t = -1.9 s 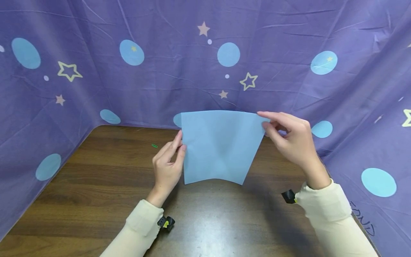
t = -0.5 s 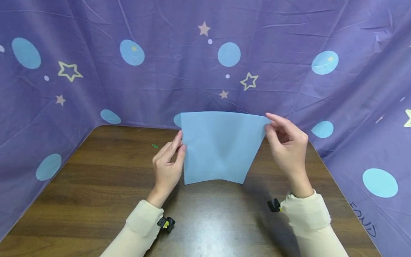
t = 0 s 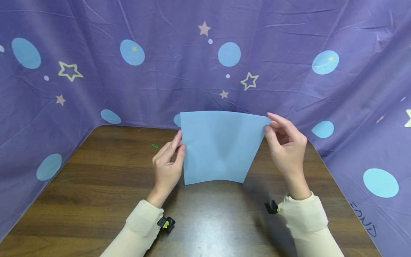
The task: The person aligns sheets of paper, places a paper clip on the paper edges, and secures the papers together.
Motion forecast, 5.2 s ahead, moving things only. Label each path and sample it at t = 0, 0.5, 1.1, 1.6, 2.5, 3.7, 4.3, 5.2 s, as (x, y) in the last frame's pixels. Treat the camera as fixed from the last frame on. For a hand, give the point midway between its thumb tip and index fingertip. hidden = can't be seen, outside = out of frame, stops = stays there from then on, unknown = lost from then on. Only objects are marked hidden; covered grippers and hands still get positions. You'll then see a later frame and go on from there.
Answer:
right hand: (263, 121) (264, 122) (262, 127) (262, 128) (263, 128) (263, 129) (261, 132) (256, 139)

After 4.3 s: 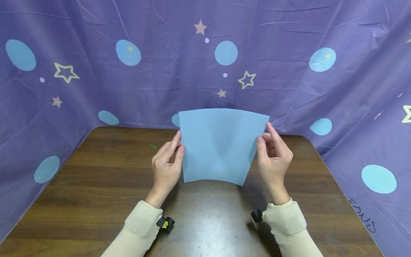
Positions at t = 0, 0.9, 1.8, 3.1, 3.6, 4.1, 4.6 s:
right hand: (259, 131) (254, 138) (252, 144) (248, 154) (249, 155) (249, 149) (249, 151)

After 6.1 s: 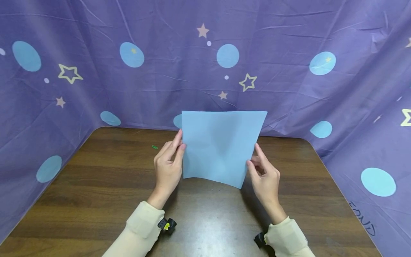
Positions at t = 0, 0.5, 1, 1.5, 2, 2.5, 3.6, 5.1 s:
stack of light blue paper sheets: (218, 148) (218, 147) (216, 148) (215, 153) (214, 158) (214, 161) stops
right hand: (248, 153) (246, 152) (243, 152) (242, 154) stops

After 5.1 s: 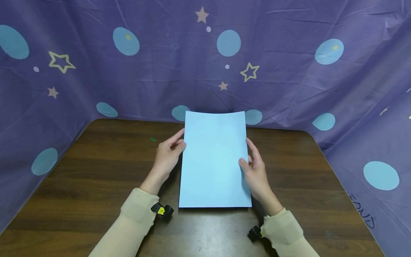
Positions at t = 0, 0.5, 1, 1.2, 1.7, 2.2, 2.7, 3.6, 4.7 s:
left hand: (180, 135) (182, 136) (183, 137) (183, 137) (183, 136) (183, 136) (179, 135) (152, 135) (146, 138)

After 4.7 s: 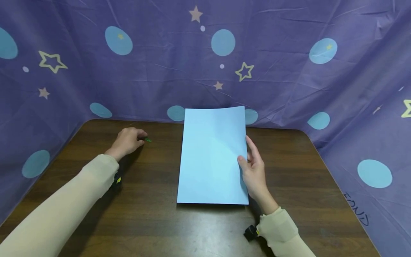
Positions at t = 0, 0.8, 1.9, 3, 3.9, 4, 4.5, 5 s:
green paper clip: (148, 140) (148, 140) (149, 140) (148, 136) (156, 132) (157, 132) (161, 132) (164, 130)
left hand: (140, 139) (143, 139) (141, 140) (141, 136) (147, 132) (148, 131) (153, 131) (157, 129)

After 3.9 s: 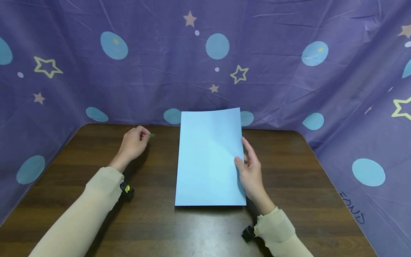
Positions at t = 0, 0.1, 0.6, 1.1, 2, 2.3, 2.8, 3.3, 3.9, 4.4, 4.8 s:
green paper clip: (152, 135) (152, 135) (157, 134) (160, 132) (167, 130) (170, 130) (173, 129) stops
left hand: (143, 135) (144, 135) (149, 134) (153, 132) (159, 128) (161, 129) (165, 128) stops

